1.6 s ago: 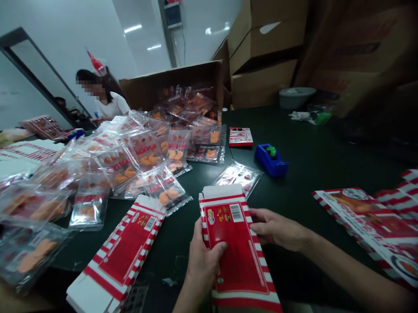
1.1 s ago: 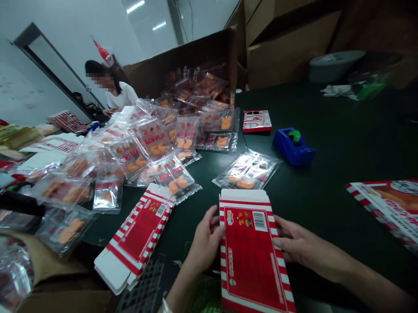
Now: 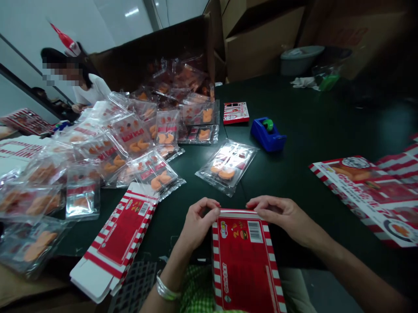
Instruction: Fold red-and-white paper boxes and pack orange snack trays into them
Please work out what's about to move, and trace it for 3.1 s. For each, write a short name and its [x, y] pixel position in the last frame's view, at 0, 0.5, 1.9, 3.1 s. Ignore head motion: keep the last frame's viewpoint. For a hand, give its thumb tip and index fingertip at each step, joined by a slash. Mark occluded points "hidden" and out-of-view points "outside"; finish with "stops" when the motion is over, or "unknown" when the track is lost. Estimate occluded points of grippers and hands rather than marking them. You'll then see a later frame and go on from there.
red-and-white striped paper box: [246, 265] [250, 267] [262, 272] [258, 254]
left hand: [220, 209]/[219, 213] [227, 205]/[229, 210] [232, 214]/[231, 221] [230, 209]/[225, 214]
right hand: [254, 209]/[260, 216] [256, 208]/[256, 213] [273, 214]/[264, 210] [282, 139]/[278, 140]

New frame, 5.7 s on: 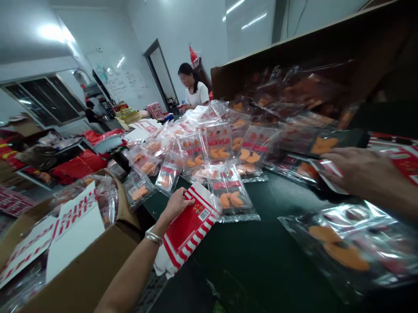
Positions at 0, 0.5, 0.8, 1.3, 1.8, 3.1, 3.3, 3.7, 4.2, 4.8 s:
red-and-white striped paper box: [392, 165] [379, 171] stops
red-and-white striped paper box: [188, 222] [250, 251] outside outside outside hidden outside outside outside outside
left hand: [193, 200]/[189, 195] [207, 205]/[205, 194] [282, 282]/[274, 243] [277, 281]/[278, 293] outside/[308, 258] outside [308, 307]/outside [266, 236]/[265, 229] outside/[313, 263] [346, 309]/[339, 283]
right hand: [312, 167]/[311, 165] [242, 230]/[236, 230] [304, 286]/[312, 306] outside/[282, 265] outside/[351, 282] outside outside/[317, 280] outside/[360, 283] outside/[383, 290] outside

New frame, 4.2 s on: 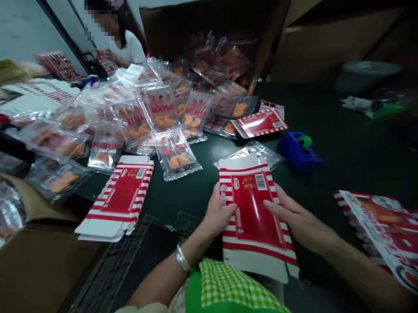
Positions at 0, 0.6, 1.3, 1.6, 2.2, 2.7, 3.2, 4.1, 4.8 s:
red-and-white striped paper box: [255, 216] [271, 236] [245, 227] [271, 215] [258, 220] [258, 228] [259, 233] [253, 258] [258, 269]
left hand: [242, 207]/[230, 182] [242, 196]/[240, 186] [228, 194]/[228, 199] [229, 198]/[222, 181] [250, 208]/[245, 198] [244, 195]/[237, 181] [245, 195]/[240, 186] [239, 200]/[235, 204] [249, 206]/[243, 207]
right hand: [263, 198]/[256, 180] [274, 217]/[260, 195] [257, 235]/[233, 213] [275, 219]/[261, 214] [284, 214]/[269, 200] [280, 203]/[271, 195] [284, 209]/[279, 193] [283, 214]/[281, 223] [278, 221]/[278, 222]

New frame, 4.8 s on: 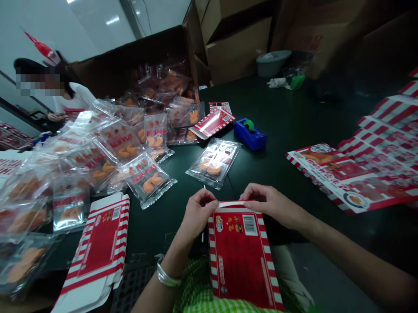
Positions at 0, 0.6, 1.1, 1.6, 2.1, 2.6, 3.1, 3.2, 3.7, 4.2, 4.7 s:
red-and-white striped paper box: [242, 256] [246, 260] [250, 260] [249, 260] [240, 239] [233, 221] [234, 222] [235, 222] [237, 227] [243, 176] [232, 185]
left hand: [219, 201]/[215, 203] [221, 204]/[230, 205] [224, 204]/[226, 200] [221, 208]/[221, 209] [218, 199]/[217, 204] [214, 196]/[215, 200] [216, 195]/[215, 200] [216, 195]/[215, 199] [218, 196]/[217, 199] [230, 193]/[240, 185] [272, 217]/[288, 220]
right hand: [243, 203]/[246, 203] [246, 205]/[244, 206] [253, 205]/[256, 214] [257, 213]/[250, 209] [257, 149]/[257, 148] [254, 125]/[255, 127] [261, 132]/[257, 134] [258, 134]/[255, 137] [253, 138]/[251, 141] [293, 170]/[289, 184] [281, 195]/[275, 205]

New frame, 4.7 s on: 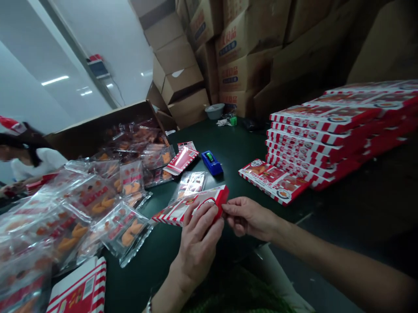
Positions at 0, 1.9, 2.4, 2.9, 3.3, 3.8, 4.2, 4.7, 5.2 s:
red-and-white striped paper box: [191, 209] hidden [172, 160] stops
red-and-white striped paper box: [77, 294] outside outside [181, 248] [183, 240] [176, 227] [183, 233] [194, 246] [200, 257]
left hand: [217, 223]/[225, 222] [53, 309]/outside outside [155, 248]/[153, 236] [155, 244]/[163, 240] [182, 231]/[172, 224] [181, 236]/[171, 226] [173, 234]/[167, 224] [178, 233]/[178, 228]

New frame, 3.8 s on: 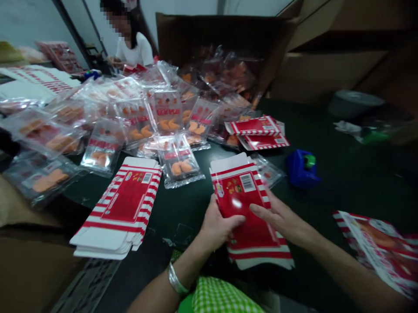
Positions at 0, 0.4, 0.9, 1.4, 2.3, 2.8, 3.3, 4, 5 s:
red-and-white striped paper box: [248, 213] [246, 221] [248, 240] [253, 258] [258, 274] [255, 280] [262, 280] [266, 285] [253, 244]
left hand: [250, 220]/[230, 196] [242, 222]/[228, 197] [233, 211]/[221, 189] [236, 212]/[231, 203] [240, 211]/[231, 214] [239, 216]/[235, 220] [247, 213]/[243, 219] [246, 220]/[244, 217] [240, 210]/[233, 211]
right hand: [252, 203]/[247, 183] [264, 216]/[249, 202] [268, 230]/[253, 212] [277, 236]/[266, 211] [282, 234]/[275, 228] [278, 235]/[275, 241] [282, 227]/[274, 231] [292, 250]/[278, 237] [312, 172]/[323, 168]

